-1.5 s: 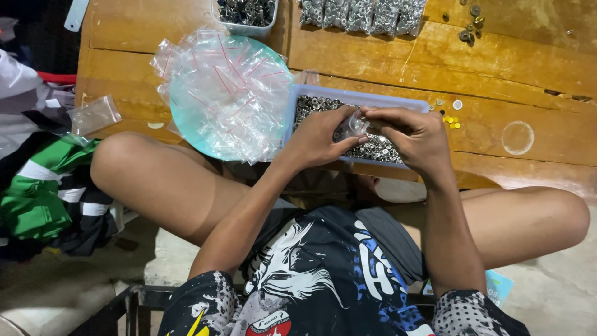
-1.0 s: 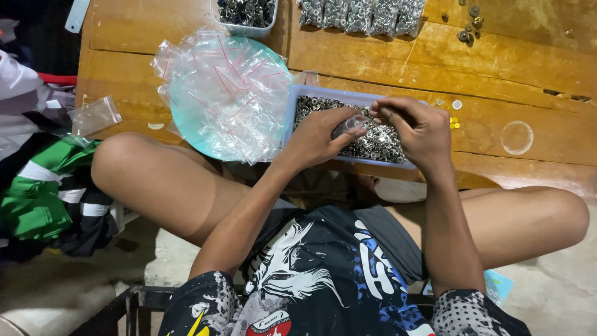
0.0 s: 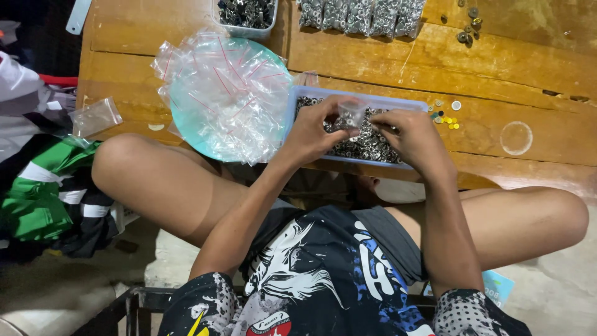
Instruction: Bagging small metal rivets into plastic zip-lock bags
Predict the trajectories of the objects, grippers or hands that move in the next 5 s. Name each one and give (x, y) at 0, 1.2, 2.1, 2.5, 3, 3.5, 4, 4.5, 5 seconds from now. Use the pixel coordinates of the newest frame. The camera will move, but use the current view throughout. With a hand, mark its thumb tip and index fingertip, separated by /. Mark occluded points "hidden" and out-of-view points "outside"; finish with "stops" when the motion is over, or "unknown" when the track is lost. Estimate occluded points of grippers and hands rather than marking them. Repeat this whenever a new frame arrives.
small clear zip-lock bag of rivets: (349, 116) (356, 125) (360, 125) (351, 121) (349, 115) (355, 124) (359, 126) (360, 127) (352, 126)
left hand: (359, 131)/(359, 99) (364, 141)/(359, 126) (366, 138)/(366, 116) (357, 137)/(359, 111) (362, 129)/(360, 113) (363, 140)/(358, 119) (364, 143)/(362, 125) (363, 142)/(363, 123) (363, 142)/(364, 117)
right hand: (377, 127)/(368, 120) (367, 119)/(368, 114) (383, 114)/(379, 108) (376, 129)/(371, 119) (366, 135)/(357, 130) (371, 121)/(369, 113) (371, 115)/(375, 111) (373, 112)/(376, 115) (387, 110)/(387, 106)

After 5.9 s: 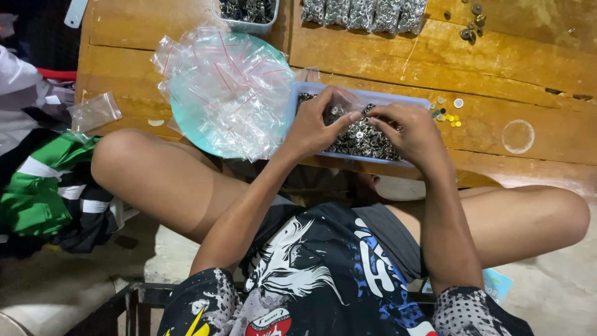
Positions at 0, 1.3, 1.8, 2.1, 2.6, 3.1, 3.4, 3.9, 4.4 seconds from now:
small clear zip-lock bag of rivets: (340, 105) (362, 123) (363, 123) (361, 122) (360, 122) (346, 104) (346, 104) (345, 102) (352, 111)
left hand: (363, 113)/(353, 102) (362, 134)/(363, 114) (363, 133)/(364, 115) (365, 134)/(364, 114) (362, 138)/(365, 112) (356, 121)/(358, 92) (357, 118)/(355, 95) (356, 118)/(346, 101) (365, 120)/(359, 109)
right hand: (370, 122)/(365, 114) (378, 120)/(375, 109) (383, 123)/(376, 111) (380, 121)/(373, 110) (382, 121)/(375, 112) (403, 103)/(392, 94) (353, 131)/(345, 115) (357, 135)/(351, 123) (384, 111)/(380, 102)

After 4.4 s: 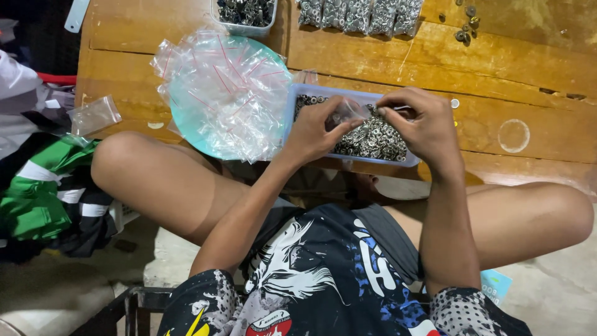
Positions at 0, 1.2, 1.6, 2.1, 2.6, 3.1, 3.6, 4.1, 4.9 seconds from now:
left hand: (361, 120)/(355, 109) (363, 132)/(362, 113) (355, 120)/(354, 116) (356, 121)/(355, 108) (360, 130)/(356, 111) (364, 137)/(359, 113) (351, 121)/(353, 103) (363, 121)/(352, 107) (360, 127)/(358, 113)
right hand: (379, 112)/(376, 102) (380, 114)/(374, 105) (376, 123)/(365, 110) (360, 140)/(353, 130) (377, 108)/(375, 100) (380, 97)/(377, 101) (348, 143)/(351, 127) (365, 120)/(360, 110) (379, 104)/(373, 101)

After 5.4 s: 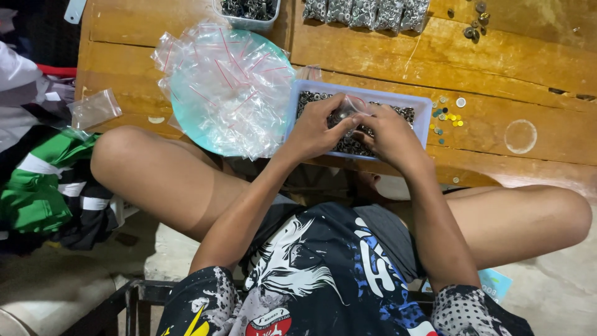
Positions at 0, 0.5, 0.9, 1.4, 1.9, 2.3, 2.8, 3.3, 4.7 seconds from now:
small clear zip-lock bag of rivets: (350, 108) (354, 112) (357, 119) (354, 111) (343, 103) (350, 109) (361, 121) (360, 120) (338, 100)
left hand: (360, 119)/(354, 114) (364, 122)/(361, 111) (366, 136)/(363, 114) (364, 124)/(364, 105) (360, 109)/(350, 96) (362, 119)/(359, 104) (360, 134)/(363, 113) (362, 136)/(363, 111) (356, 109)/(347, 88)
right hand: (358, 136)/(351, 122) (375, 116)/(372, 105) (371, 118)/(371, 104) (377, 113)/(374, 102) (371, 130)/(360, 119) (382, 113)/(376, 105) (374, 121)/(368, 111) (380, 118)/(371, 108) (360, 140)/(345, 130)

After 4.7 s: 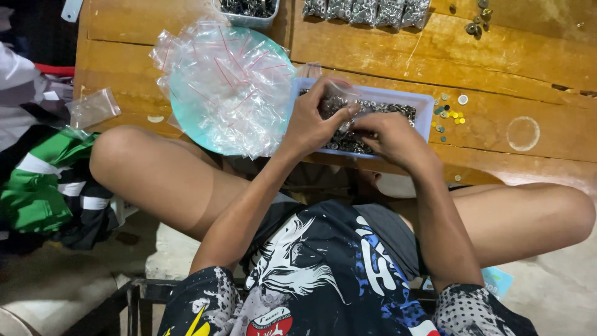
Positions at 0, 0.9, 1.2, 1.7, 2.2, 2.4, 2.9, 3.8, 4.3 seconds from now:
small clear zip-lock bag of rivets: (340, 98) (358, 115) (358, 114) (351, 104) (344, 100) (345, 102) (347, 107) (361, 119) (349, 102)
left hand: (358, 107)/(349, 85) (366, 128)/(355, 116) (367, 129)/(360, 112) (367, 116)/(364, 91) (357, 108)/(356, 90) (362, 109)/(357, 98) (362, 115)/(362, 105) (371, 138)/(372, 109) (367, 112)/(362, 93)
right hand: (361, 138)/(346, 128) (371, 106)/(362, 93) (381, 99)/(369, 82) (372, 137)/(373, 113) (380, 120)/(373, 109) (382, 115)/(375, 109) (384, 116)/(377, 103) (388, 107)/(379, 100) (365, 142)/(361, 129)

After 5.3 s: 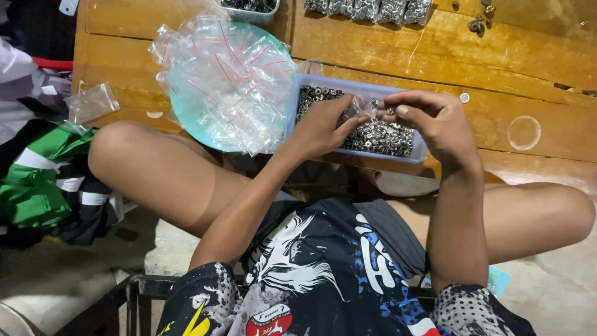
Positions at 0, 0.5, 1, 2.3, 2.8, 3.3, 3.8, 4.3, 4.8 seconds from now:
small clear zip-lock bag of rivets: (358, 110) (363, 114) (347, 92) (365, 112) (354, 104) (351, 104) (352, 105) (361, 112) (327, 87)
left hand: (365, 121)/(358, 112) (364, 128)/(361, 115) (360, 106)/(354, 84) (370, 124)/(371, 104) (371, 117)/(368, 94) (365, 120)/(363, 87) (365, 122)/(365, 91) (362, 131)/(361, 102) (344, 94)/(335, 68)
right hand: (395, 113)/(389, 100) (380, 111)/(381, 98) (357, 127)/(357, 117) (381, 106)/(373, 99) (388, 106)/(382, 99) (371, 115)/(375, 97) (372, 108)/(374, 97) (378, 109)/(376, 98) (346, 129)/(343, 107)

